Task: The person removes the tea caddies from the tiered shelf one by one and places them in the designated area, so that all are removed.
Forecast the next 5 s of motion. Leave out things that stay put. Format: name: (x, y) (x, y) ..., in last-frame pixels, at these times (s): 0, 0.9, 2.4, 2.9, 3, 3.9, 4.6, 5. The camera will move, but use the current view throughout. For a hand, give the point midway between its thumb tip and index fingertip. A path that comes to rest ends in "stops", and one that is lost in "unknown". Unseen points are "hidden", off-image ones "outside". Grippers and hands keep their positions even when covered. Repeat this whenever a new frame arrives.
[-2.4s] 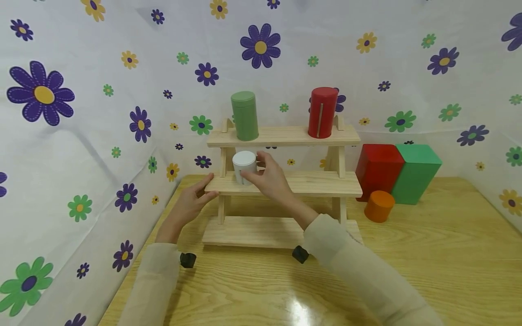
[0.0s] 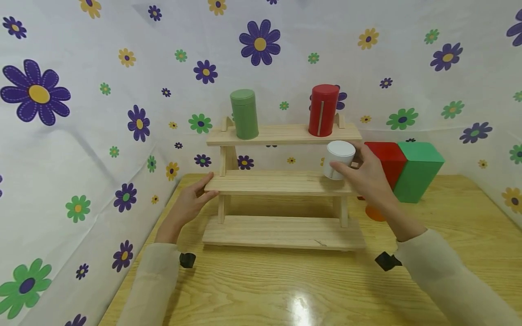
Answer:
small white round tea caddy: (338, 159) (398, 165) (439, 177) (431, 190) (430, 191) (413, 206) stops
right hand: (336, 153) (396, 157) (435, 169) (423, 183) (422, 185) (408, 196) (416, 189) (426, 178)

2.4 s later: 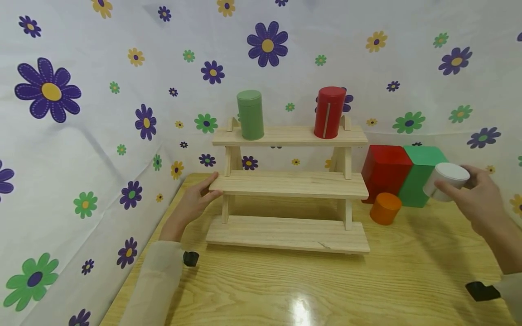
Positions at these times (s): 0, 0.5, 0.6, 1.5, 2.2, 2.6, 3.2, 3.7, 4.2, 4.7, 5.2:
small white round tea caddy: (446, 181) (438, 194) (437, 195) (419, 210) stops
right hand: (442, 173) (429, 187) (428, 189) (413, 200) (422, 193) (433, 182) (425, 165) (405, 147) (378, 129) (353, 118) (332, 109)

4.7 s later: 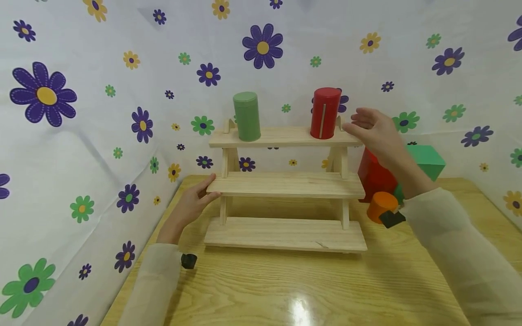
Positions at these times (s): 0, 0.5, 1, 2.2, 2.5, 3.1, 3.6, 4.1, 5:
red cylindrical tea caddy: (325, 113) (325, 113) (325, 114) (384, 110) (401, 112) (408, 116) (415, 137) (416, 158) (413, 193)
right hand: (348, 118) (328, 110) (323, 110) (381, 103) (399, 104) (406, 108) (408, 129) (411, 151) (404, 186)

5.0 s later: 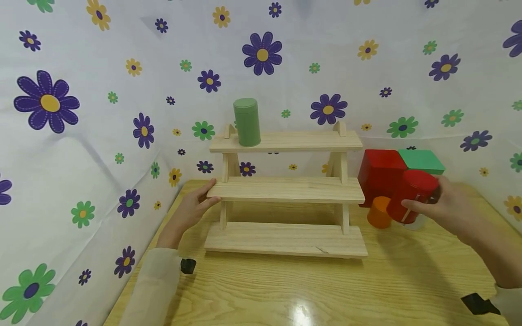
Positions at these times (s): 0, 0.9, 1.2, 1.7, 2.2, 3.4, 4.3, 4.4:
red cylindrical tea caddy: (412, 197) (396, 226) (394, 234) (394, 234) (391, 240) stops
right hand: (403, 190) (394, 219) (392, 223) (393, 221) (398, 205) (405, 142) (396, 126) (391, 123)

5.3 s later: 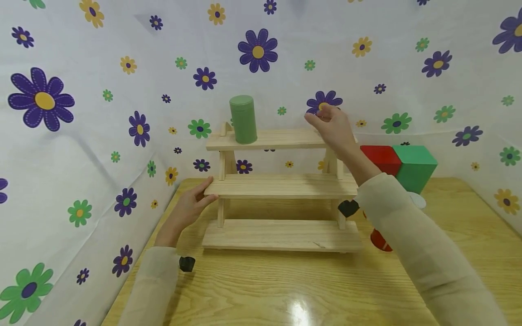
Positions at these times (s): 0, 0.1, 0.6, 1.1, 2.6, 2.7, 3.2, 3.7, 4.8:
light green cylindrical tea caddy: (243, 120) (243, 120) (243, 120) (243, 120) (279, 112) (286, 110) (321, 104) (360, 100) (438, 107)
right hand: (313, 112) (305, 112) (273, 111) (253, 114) (280, 111) (287, 109) (320, 103) (359, 97) (437, 106)

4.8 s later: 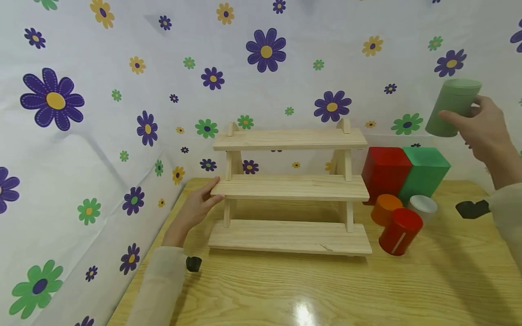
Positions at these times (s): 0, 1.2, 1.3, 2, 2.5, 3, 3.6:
light green cylindrical tea caddy: (452, 108) (460, 148) (461, 152) (465, 190) (465, 201) (457, 218) (445, 229)
right hand: (451, 106) (449, 139) (449, 144) (455, 181) (454, 197) (442, 212) (439, 223)

